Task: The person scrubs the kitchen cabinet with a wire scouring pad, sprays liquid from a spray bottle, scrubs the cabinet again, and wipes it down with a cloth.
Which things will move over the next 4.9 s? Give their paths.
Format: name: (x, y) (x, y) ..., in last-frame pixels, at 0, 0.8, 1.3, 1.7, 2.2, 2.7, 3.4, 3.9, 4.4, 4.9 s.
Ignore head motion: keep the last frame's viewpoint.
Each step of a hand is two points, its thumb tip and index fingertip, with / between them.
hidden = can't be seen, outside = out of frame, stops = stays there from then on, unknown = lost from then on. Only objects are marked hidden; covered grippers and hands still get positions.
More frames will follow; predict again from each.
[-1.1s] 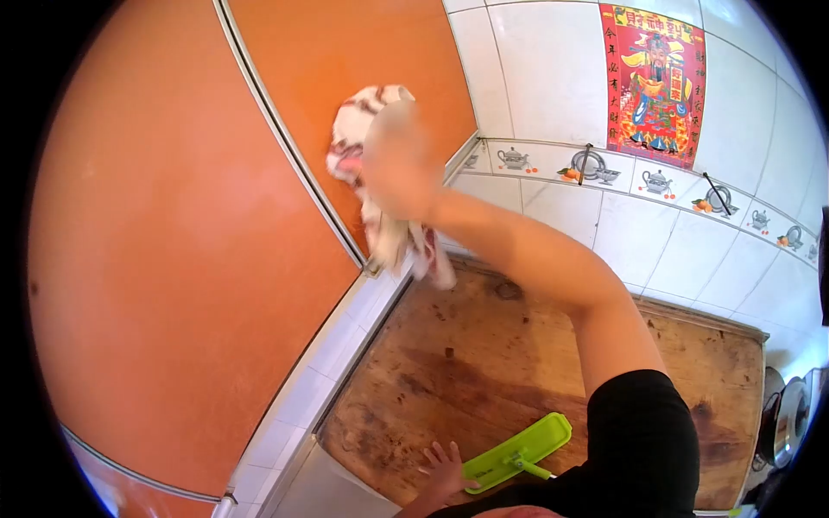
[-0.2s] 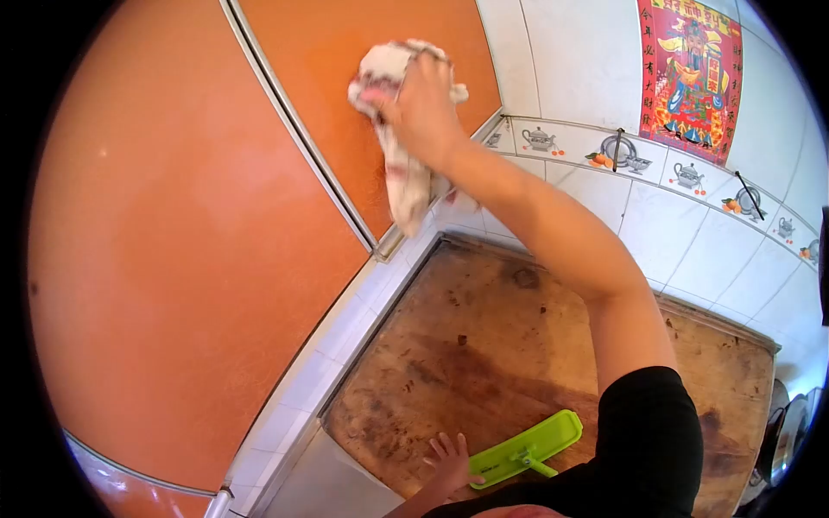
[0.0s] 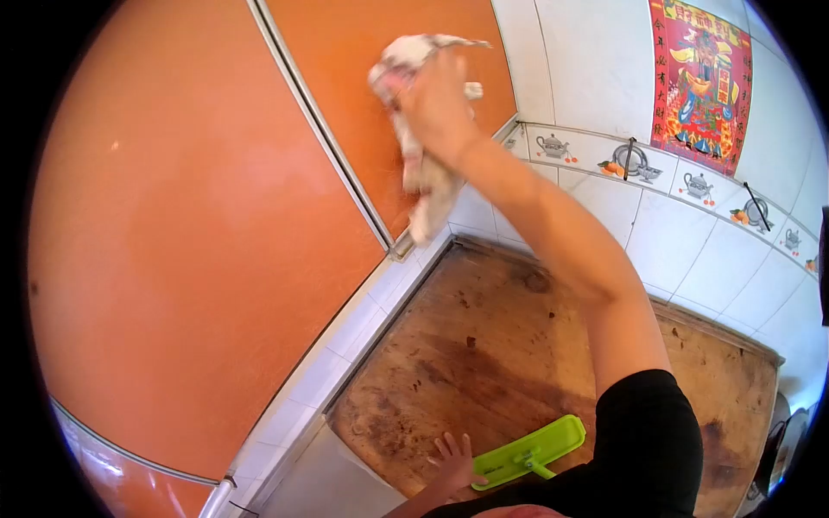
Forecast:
white cloth with brown stripes: (421, 129) (427, 139) (368, 85) (495, 100) (488, 170) (534, 246) (522, 209) (533, 182) (517, 186) (497, 230)
right hand: (384, 84)/(402, 67) (395, 76)/(408, 65) (323, 16)/(345, 12) (488, 61)/(488, 71) (476, 159)/(474, 163) (516, 173)/(517, 164) (510, 156)/(507, 138) (520, 159)/(522, 149) (517, 141)/(515, 128) (497, 195)/(482, 158)

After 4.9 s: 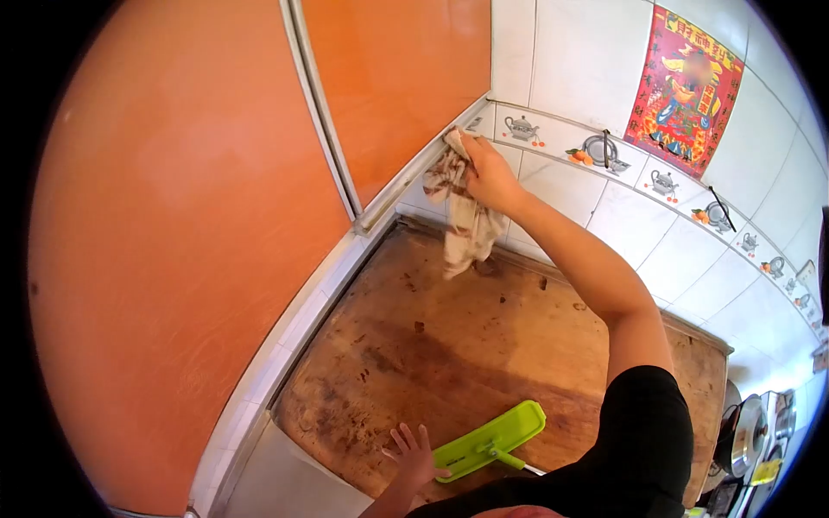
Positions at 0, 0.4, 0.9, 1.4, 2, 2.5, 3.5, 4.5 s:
white cloth with brown stripes: (464, 207) (484, 163) (473, 182) (459, 211) (423, 281) (354, 360) (453, 509) (444, 491)
right hand: (467, 170)/(455, 130) (473, 125)/(481, 105) (473, 129)/(480, 106) (447, 168)/(447, 144) (418, 207)/(412, 177) (359, 286)/(339, 254) (451, 487)/(455, 468) (587, 505)/(595, 497)

